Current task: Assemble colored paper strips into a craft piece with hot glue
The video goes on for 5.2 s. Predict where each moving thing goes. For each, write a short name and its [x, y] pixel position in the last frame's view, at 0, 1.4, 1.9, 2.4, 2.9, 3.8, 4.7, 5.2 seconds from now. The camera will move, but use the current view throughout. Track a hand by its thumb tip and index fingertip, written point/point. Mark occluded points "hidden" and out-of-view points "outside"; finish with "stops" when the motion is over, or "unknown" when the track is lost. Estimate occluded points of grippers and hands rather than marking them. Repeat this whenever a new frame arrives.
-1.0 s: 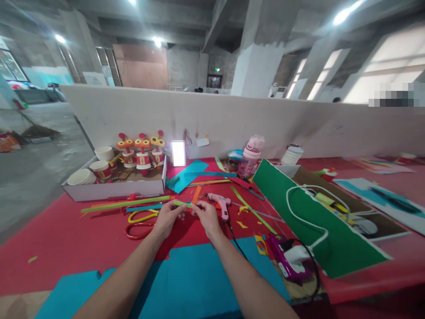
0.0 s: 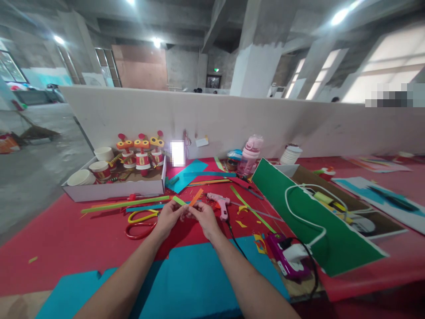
folded green and orange paper strips: [189, 205] [196, 201] [196, 200] [195, 201] [197, 202] [189, 205] stops
left hand: [187, 204]/[184, 209] [187, 206]/[183, 212] [160, 220]/[175, 229] unknown
right hand: [189, 206]/[189, 208] [195, 202]/[197, 204] [194, 203]/[198, 205] [194, 204]/[197, 205] [196, 202]/[197, 203] [192, 206]/[191, 206] stops

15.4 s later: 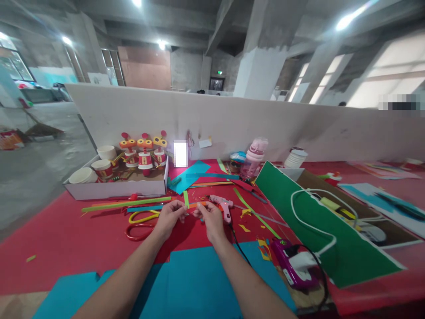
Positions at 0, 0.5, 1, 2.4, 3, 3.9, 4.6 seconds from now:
left hand: [188, 206]/[185, 210] [191, 208]/[187, 212] [191, 211]/[187, 213] [191, 210]/[187, 213] [179, 200]/[179, 204] [189, 207]/[188, 210] [188, 207]/[186, 210]
right hand: [200, 202]/[199, 204] [192, 209]/[192, 208] [192, 208]/[191, 209] [192, 207]/[189, 208] [192, 208]/[194, 209] [193, 208]/[194, 207] [205, 200]/[203, 204]

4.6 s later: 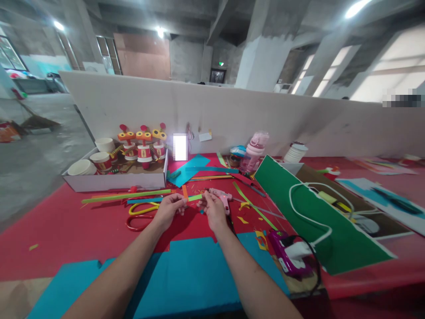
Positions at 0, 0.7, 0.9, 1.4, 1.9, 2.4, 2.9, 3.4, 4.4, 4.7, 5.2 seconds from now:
right hand: [204, 192]/[202, 196] [191, 201]/[191, 201] [191, 200]/[190, 201] [194, 199]/[193, 200] [191, 200]/[190, 201] [194, 199]/[193, 200] [195, 197]/[194, 198] [195, 196]/[195, 197] unknown

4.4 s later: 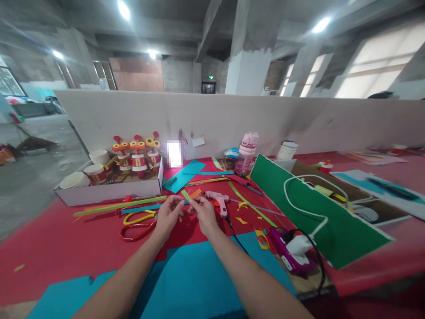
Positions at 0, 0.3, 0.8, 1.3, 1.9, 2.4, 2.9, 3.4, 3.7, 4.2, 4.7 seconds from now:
folded green and orange paper strips: [190, 198] [184, 202] [187, 202] [187, 202] [184, 201] stops

